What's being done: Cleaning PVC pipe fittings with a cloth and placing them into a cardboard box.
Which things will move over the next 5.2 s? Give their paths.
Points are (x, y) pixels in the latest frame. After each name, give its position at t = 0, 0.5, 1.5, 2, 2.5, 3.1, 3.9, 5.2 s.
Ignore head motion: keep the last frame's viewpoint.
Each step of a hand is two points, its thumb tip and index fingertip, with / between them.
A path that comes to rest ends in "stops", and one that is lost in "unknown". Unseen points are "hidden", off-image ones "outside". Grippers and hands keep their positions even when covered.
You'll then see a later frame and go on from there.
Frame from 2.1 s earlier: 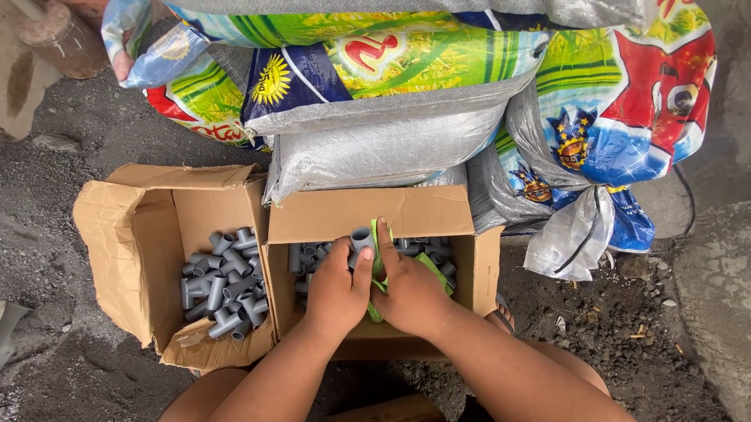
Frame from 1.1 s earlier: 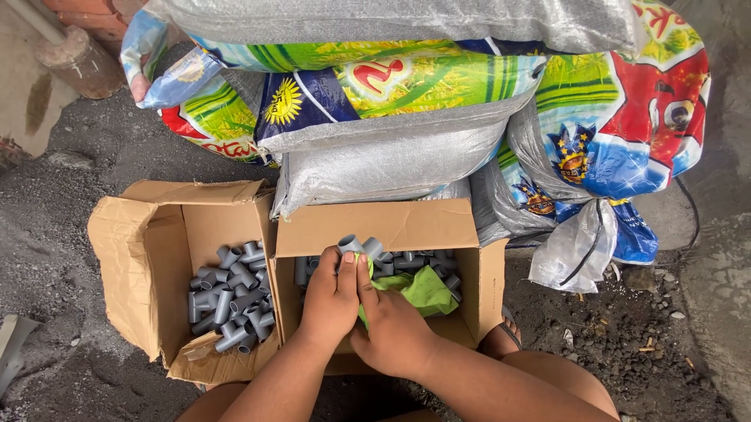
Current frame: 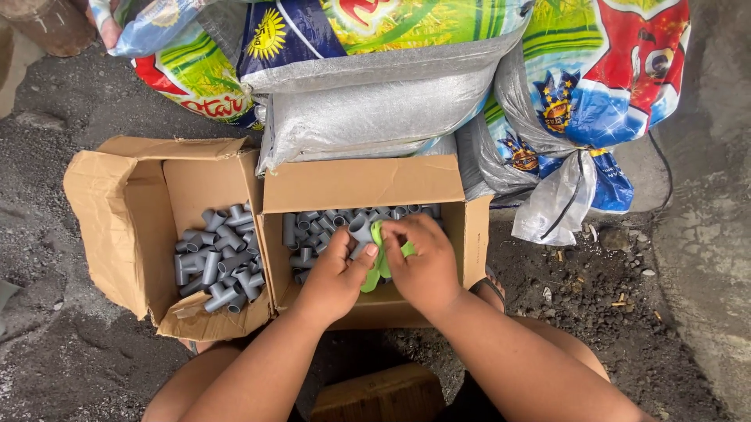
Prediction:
gray PVC tee fitting: (363, 232) (356, 204) (351, 218) (353, 217) (353, 214) (355, 208) (358, 215) (329, 216)
green cloth: (379, 258) (367, 236) (388, 234) (404, 229) (411, 230) (368, 243) (371, 246) (395, 248)
left hand: (369, 245)/(369, 242) (348, 213)/(358, 226) (335, 206)/(351, 224) (332, 212)/(346, 235) (339, 207)/(344, 237) (352, 207)/(364, 232) (358, 226)/(354, 199) (340, 213)/(332, 208)
right hand: (389, 232)/(384, 226) (368, 234)/(398, 190) (355, 227)/(346, 207) (338, 243)/(328, 233) (344, 232)/(341, 225) (370, 216)/(363, 188) (360, 249)/(353, 188) (352, 248)/(349, 240)

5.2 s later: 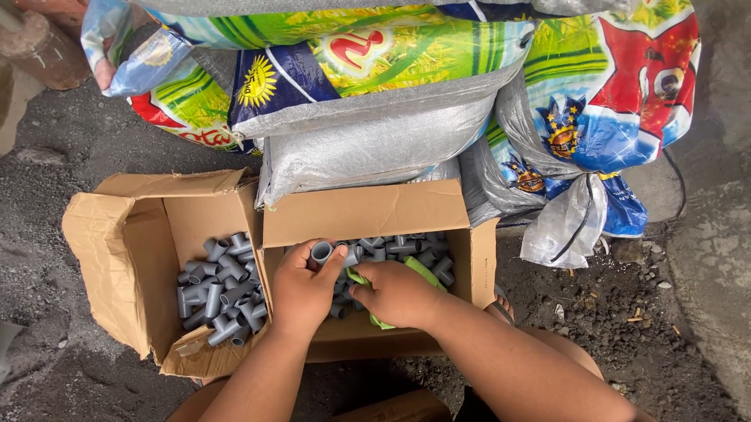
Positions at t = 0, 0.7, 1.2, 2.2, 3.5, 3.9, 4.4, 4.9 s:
gray PVC tee fitting: (330, 254) (348, 258) (341, 256) (332, 250) (334, 249) (352, 257) (358, 265) (371, 278)
green cloth: (399, 284) (404, 274) (395, 274) (403, 276) (405, 283) (410, 284) (388, 309) (393, 327)
left hand: (341, 251)/(333, 245) (358, 263)/(346, 248) (357, 262)/(346, 247) (329, 251)/(326, 243) (337, 255)/(328, 243) (357, 267)/(350, 249) (367, 274)/(354, 255) (383, 295)/(370, 264)
right hand: (354, 286)/(351, 275) (339, 286)/(363, 254) (341, 292)/(353, 236) (331, 288)/(347, 248) (329, 298)/(345, 253) (335, 285)/(354, 268) (334, 288)/(344, 280) (353, 336)/(346, 288)

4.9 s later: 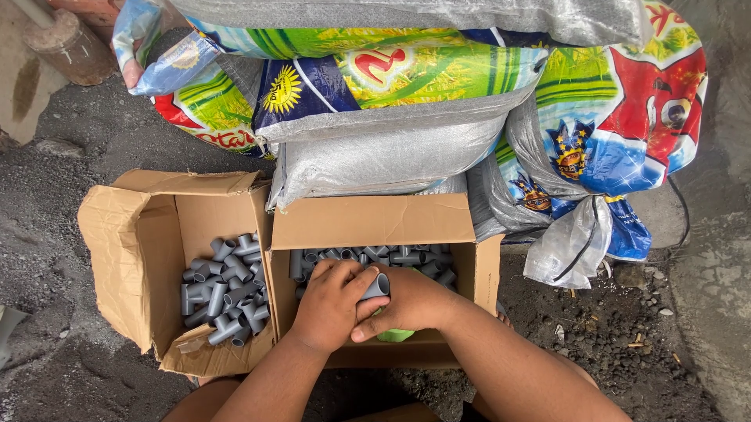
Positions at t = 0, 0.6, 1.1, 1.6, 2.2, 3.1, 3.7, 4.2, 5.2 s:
gray PVC tee fitting: (375, 285) (380, 282) (375, 284) (365, 286) (351, 263) (342, 262) (346, 274) (345, 275) (374, 263)
green cloth: (395, 334) (389, 313) (392, 321) (382, 303) (384, 291) (365, 278) (374, 289) (367, 297) (370, 301)
left hand: (386, 302)/(375, 270) (392, 300)/(380, 266) (379, 278)/(361, 290) (355, 254)/(369, 284) (332, 249)/(341, 255) (347, 263)/(347, 240) (355, 277)/(353, 256) (359, 278)/(348, 259) (347, 284)/(347, 276)
right hand: (356, 340)/(351, 292) (384, 295)/(380, 273) (398, 290)/(390, 285) (382, 274)/(382, 271) (377, 280)/(379, 244) (361, 269)/(354, 255) (364, 258)/(361, 243) (366, 271)/(356, 249) (379, 270)/(376, 255)

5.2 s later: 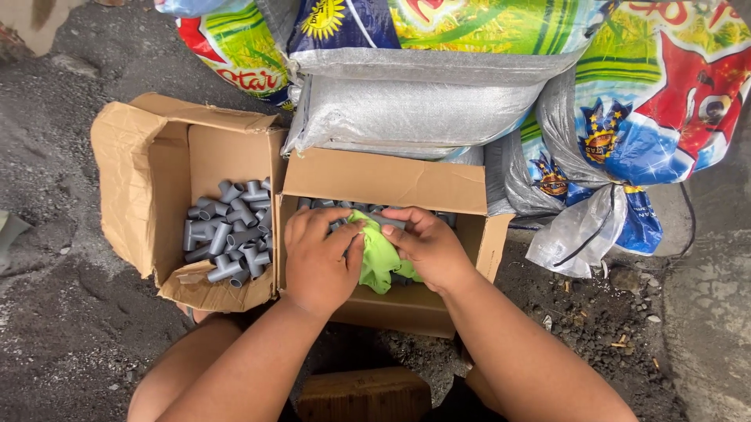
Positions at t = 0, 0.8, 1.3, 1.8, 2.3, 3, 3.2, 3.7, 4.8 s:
gray PVC tee fitting: (385, 222) (380, 218) (392, 217) (412, 203) (410, 213) (403, 201) (408, 204) (405, 212) (410, 229)
green cloth: (378, 256) (373, 251) (376, 245) (389, 242) (385, 245) (391, 246) (394, 244) (392, 244) (381, 245)
left hand: (359, 232)/(361, 224) (351, 221)/(361, 213) (375, 207)/(378, 201) (386, 214)/(391, 202) (390, 222)/(395, 228) (390, 218)/(400, 218) (389, 217)/(398, 216) (381, 213)/(390, 207) (389, 230)/(371, 234)
right hand: (389, 228)/(388, 214) (387, 238)/(373, 213) (391, 239)/(388, 218) (401, 218)/(407, 201) (411, 234)/(401, 213) (415, 210)/(394, 196) (420, 214)/(402, 199) (419, 207)/(400, 197) (393, 218)/(405, 227)

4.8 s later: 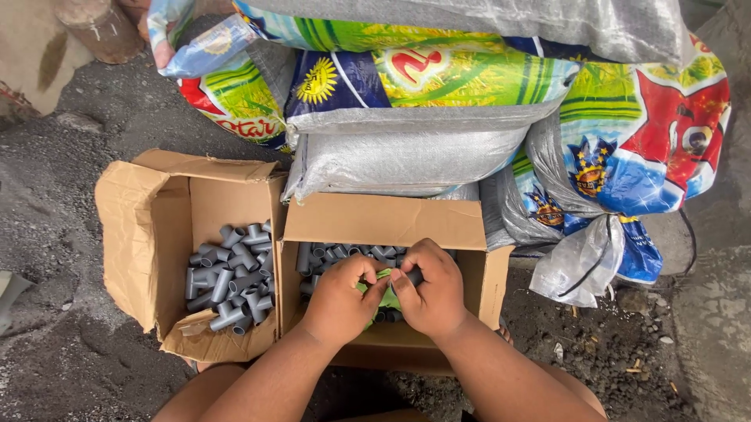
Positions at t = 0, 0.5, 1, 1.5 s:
gray PVC tee fitting: (411, 277) (401, 257) (394, 249) (385, 259)
green cloth: (383, 293) (375, 291) (375, 290) (366, 287)
left hand: (390, 276)/(372, 282) (362, 265)/(351, 269) (361, 262)/(345, 263) (363, 259)/(350, 265)
right hand: (394, 266)/(406, 274) (392, 244)/(399, 250) (396, 244)/(401, 222) (386, 275)/(385, 243)

